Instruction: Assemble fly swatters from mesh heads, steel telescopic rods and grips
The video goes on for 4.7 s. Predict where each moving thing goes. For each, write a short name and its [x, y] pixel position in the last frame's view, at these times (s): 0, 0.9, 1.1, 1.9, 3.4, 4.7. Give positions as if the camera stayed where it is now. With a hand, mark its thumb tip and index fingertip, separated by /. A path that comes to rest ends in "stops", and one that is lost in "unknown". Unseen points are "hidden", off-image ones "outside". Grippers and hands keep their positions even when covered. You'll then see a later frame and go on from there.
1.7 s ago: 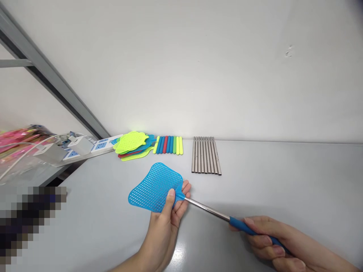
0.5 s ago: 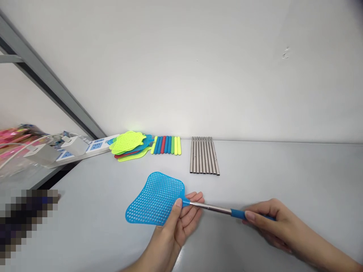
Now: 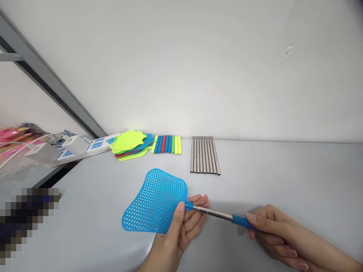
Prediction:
blue fly swatter: [189, 206] [184, 196] [185, 197] [187, 200] [185, 197] [190, 200]
left hand: [184, 202]/[201, 196] [181, 193]/[191, 191] [183, 194]/[195, 190] [183, 199]/[198, 194] [181, 192]/[197, 191] [183, 198]/[198, 193]
right hand: [244, 213]/[252, 236] [247, 210]/[236, 206] [248, 213]/[244, 221] [247, 216]/[250, 237] [247, 209]/[238, 214] unknown

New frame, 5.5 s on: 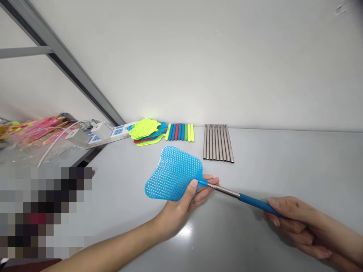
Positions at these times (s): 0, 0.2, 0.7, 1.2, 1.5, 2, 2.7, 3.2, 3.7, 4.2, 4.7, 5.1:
blue fly swatter: [205, 183] [205, 184] [205, 183] [212, 192] [214, 193] [213, 187] [221, 173] [224, 192] [222, 192] [224, 186] [223, 179] [244, 177]
left hand: [197, 180]/[211, 175] [197, 181]/[211, 176] [196, 180]/[211, 178] [205, 196]/[224, 193] [207, 196]/[226, 195] [206, 187]/[223, 189] [183, 154]/[195, 157] [205, 179]/[206, 182] [203, 177]/[205, 181] [197, 170]/[200, 174] [192, 161]/[200, 165] [200, 169]/[208, 181]
right hand: [269, 202]/[275, 226] [268, 204]/[280, 226] [260, 204]/[255, 215] [260, 214]/[270, 237] [264, 208]/[275, 233] [262, 203]/[262, 227] [277, 192]/[269, 204] [273, 196]/[287, 215] [271, 194]/[297, 212] [275, 187]/[268, 196] [282, 185]/[262, 185] [307, 160]/[289, 168]

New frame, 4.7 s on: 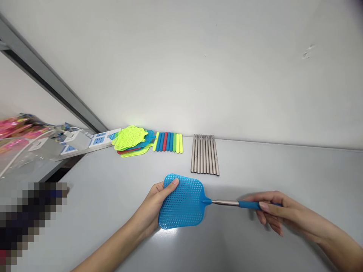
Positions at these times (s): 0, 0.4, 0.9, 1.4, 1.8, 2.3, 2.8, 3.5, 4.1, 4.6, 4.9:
blue fly swatter: [209, 201] [227, 199] [235, 200] [237, 202] [247, 183] [267, 172] [262, 167] [254, 148] stops
steel telescopic rod: [217, 156] [217, 156] [217, 156] [217, 156] [217, 156] [217, 156] [217, 156] [217, 156] [217, 156] [217, 157] [221, 163]
left hand: [180, 181]/[187, 184] [188, 191]/[195, 201] [192, 198]/[191, 209] [192, 197]/[189, 210] [189, 197]/[193, 200] [192, 207]/[200, 207] [192, 210]/[199, 209] [191, 211]/[199, 210] [180, 190]/[188, 187] [136, 154]/[134, 142] [129, 153]/[129, 143]
right hand: [258, 202]/[243, 199] [278, 179]/[264, 185] [261, 190]/[250, 190] [249, 199]/[238, 197] [260, 180]/[250, 180] [276, 171]/[273, 169] [267, 163]/[266, 164] [265, 149]/[264, 149] [222, 157]/[221, 162] [216, 162]/[225, 169] [223, 172]/[232, 173]

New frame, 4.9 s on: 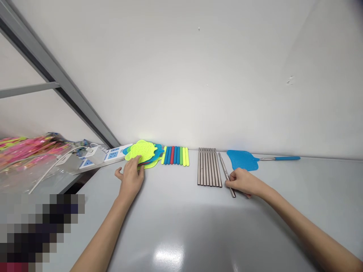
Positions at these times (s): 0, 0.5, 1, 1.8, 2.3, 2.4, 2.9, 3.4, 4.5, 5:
neon green mesh swatter head: [141, 151] [142, 152] [139, 153] [177, 188] [181, 202] stops
steel telescopic rod: [227, 175] [230, 174] [230, 171] [237, 167] [230, 175] [228, 177] [222, 189] stops
left hand: [141, 166]/[142, 157] [141, 163]/[143, 159] [142, 165]/[141, 164] [168, 176]/[174, 173] [177, 182]/[175, 191] [177, 183]/[173, 192] [178, 182]/[171, 192] stops
right hand: [230, 184]/[239, 185] [234, 184]/[242, 186] [233, 176]/[241, 183] [256, 183]/[245, 181] [252, 187]/[242, 188] [252, 188]/[243, 189] [248, 193]/[242, 196] [246, 194]/[240, 198] [246, 193]/[241, 201] [246, 194]/[245, 208]

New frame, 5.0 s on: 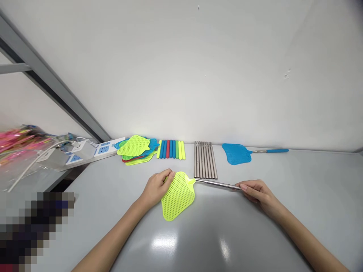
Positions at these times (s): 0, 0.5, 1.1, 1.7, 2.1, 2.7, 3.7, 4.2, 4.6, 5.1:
neon green mesh swatter head: [178, 196] [177, 204] [176, 209] [176, 211] [176, 216] [181, 196] [185, 209] [188, 211] stops
steel telescopic rod: [218, 184] [223, 195] [223, 201] [223, 202] [225, 204] [229, 195] [239, 200] [239, 205] [237, 210] [237, 211]
left hand: [174, 175]/[167, 184] [179, 181]/[173, 191] [180, 184]/[175, 195] [181, 185]/[174, 197] [182, 188]/[173, 200] [181, 184]/[185, 182] [189, 193]/[197, 194] [190, 196]/[197, 197] [191, 198]/[195, 196] [192, 199]/[195, 198]
right hand: [241, 186]/[239, 198] [245, 191]/[253, 208] [243, 193]/[246, 210] [241, 193]/[256, 211] [241, 196]/[252, 214] [245, 191]/[250, 205] [246, 200]/[250, 213] [249, 207]/[256, 218] [245, 211]/[263, 222] [243, 211]/[254, 224]

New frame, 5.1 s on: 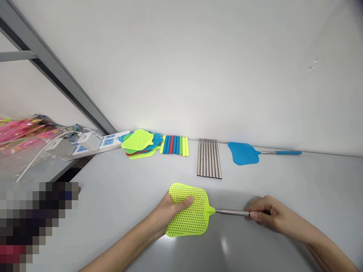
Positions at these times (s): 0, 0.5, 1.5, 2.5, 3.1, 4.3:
neon green mesh swatter head: [189, 210] [188, 211] [185, 196] [189, 203] stops
steel telescopic rod: [241, 213] [241, 216] [235, 205] [238, 217] stops
left hand: [194, 197]/[197, 196] [193, 199]/[198, 197] [186, 188]/[197, 190] [194, 198]/[202, 196] [192, 193]/[200, 195] [189, 187]/[199, 194]
right hand: [248, 214]/[258, 227] [248, 217]/[251, 231] [246, 207]/[246, 221] [246, 215]/[256, 235] [247, 212]/[248, 231] [244, 219]/[247, 235]

